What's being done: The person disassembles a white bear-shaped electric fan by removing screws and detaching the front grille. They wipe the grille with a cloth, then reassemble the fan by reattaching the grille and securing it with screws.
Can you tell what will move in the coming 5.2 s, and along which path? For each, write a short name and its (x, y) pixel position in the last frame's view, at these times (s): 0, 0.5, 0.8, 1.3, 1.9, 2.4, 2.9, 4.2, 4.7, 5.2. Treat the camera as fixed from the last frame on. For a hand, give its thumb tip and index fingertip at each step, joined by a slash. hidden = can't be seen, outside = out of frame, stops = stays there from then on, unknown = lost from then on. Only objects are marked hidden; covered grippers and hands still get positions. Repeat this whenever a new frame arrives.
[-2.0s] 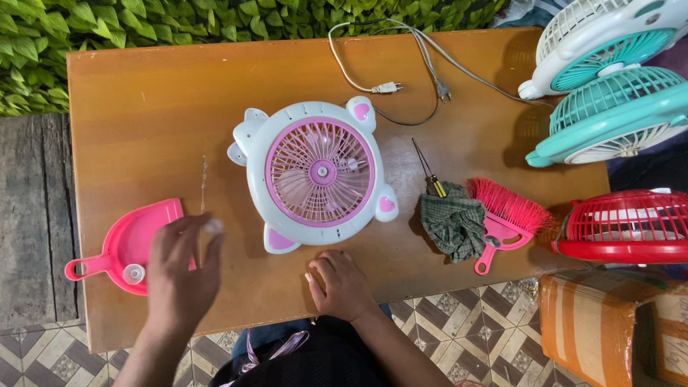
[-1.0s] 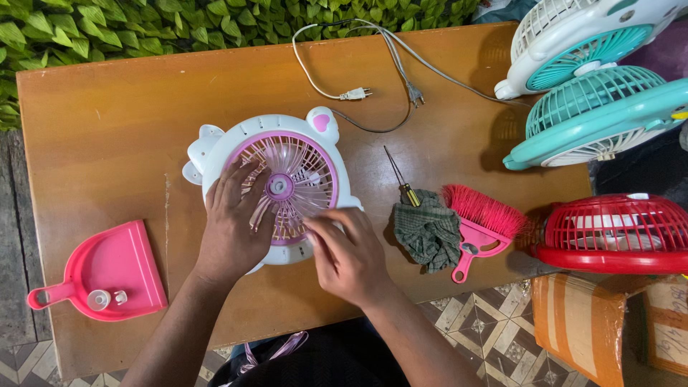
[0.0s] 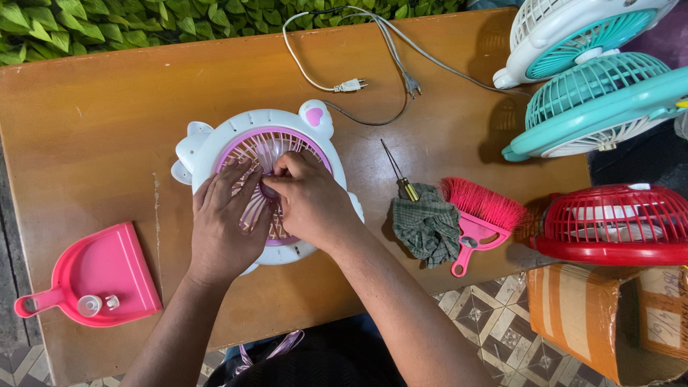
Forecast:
small round white plastic hub insert: (271, 185) (271, 187) (271, 188) (269, 192) (276, 200) stops
round pink fan grille: (270, 185) (270, 185) (270, 185) (270, 189) (275, 200) (275, 200) (276, 199) stops
left hand: (266, 208)/(260, 171) (265, 208)/(256, 167) (267, 208)/(257, 169) (270, 209)/(258, 170) (178, 233)/(176, 189) (219, 232)/(192, 194) (227, 236)/(189, 197) (238, 233)/(191, 194) (239, 235)/(194, 195) (240, 235)/(197, 197)
right hand: (285, 197)/(268, 184) (279, 196)/(268, 182) (284, 195)/(271, 179) (280, 197)/(270, 184) outside/(284, 385) (285, 291)/(290, 284) (283, 227)/(278, 197) (278, 206)/(288, 195) stops

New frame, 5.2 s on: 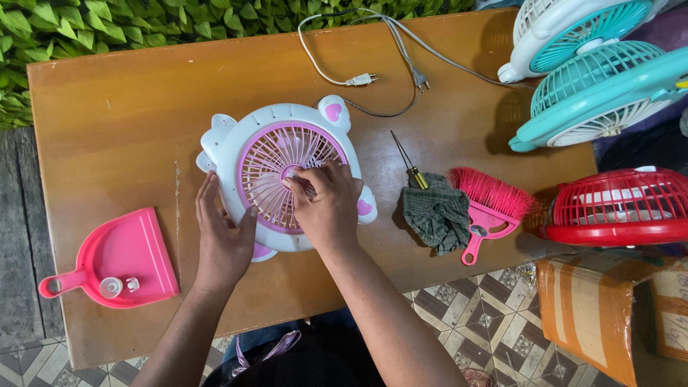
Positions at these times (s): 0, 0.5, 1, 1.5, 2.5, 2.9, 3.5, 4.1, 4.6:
small white notched plastic retainer: (132, 284) (132, 284) (132, 284) (137, 284) (213, 244) (276, 186) (299, 162) stops
yellow and black screwdriver: (414, 170) (414, 170) (414, 170) (414, 170) (416, 171) (413, 177) (370, 157) (354, 153) (354, 153)
left hand: (254, 212)/(214, 175) (256, 213)/(214, 178) (180, 280)/(173, 271) (143, 284)/(133, 280) (222, 255)/(206, 239) (286, 195)/(273, 177) (301, 174)/(300, 153) stops
right hand: (285, 183)/(296, 175) (287, 188)/(310, 188) (317, 277)/(318, 270) (317, 273)/(318, 266) (412, 181)/(420, 179) (412, 191)/(417, 186) (374, 170)/(376, 162) (358, 162)/(355, 157) (357, 162)/(355, 157)

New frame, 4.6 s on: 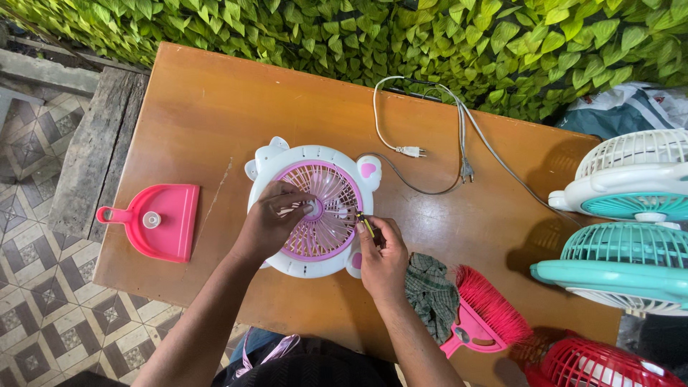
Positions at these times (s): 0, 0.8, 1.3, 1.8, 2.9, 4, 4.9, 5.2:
yellow and black screwdriver: (361, 217) (362, 219) (363, 219) (363, 219) (322, 212) hidden hidden hidden
left hand: (308, 211)/(312, 198) (306, 214)/(313, 202) (307, 216)/(314, 205) (306, 223)/(315, 208) (307, 223)/(306, 208) (296, 230)/(300, 210) (301, 231)/(301, 212) (301, 232)/(302, 213)
right hand: (360, 226)/(362, 220) (359, 228)/(360, 224) (359, 228)/(360, 224) (359, 229)/(360, 223) (322, 217)/(331, 207) (302, 237)/(302, 225) (275, 234)/(273, 201) (287, 231)/(285, 202)

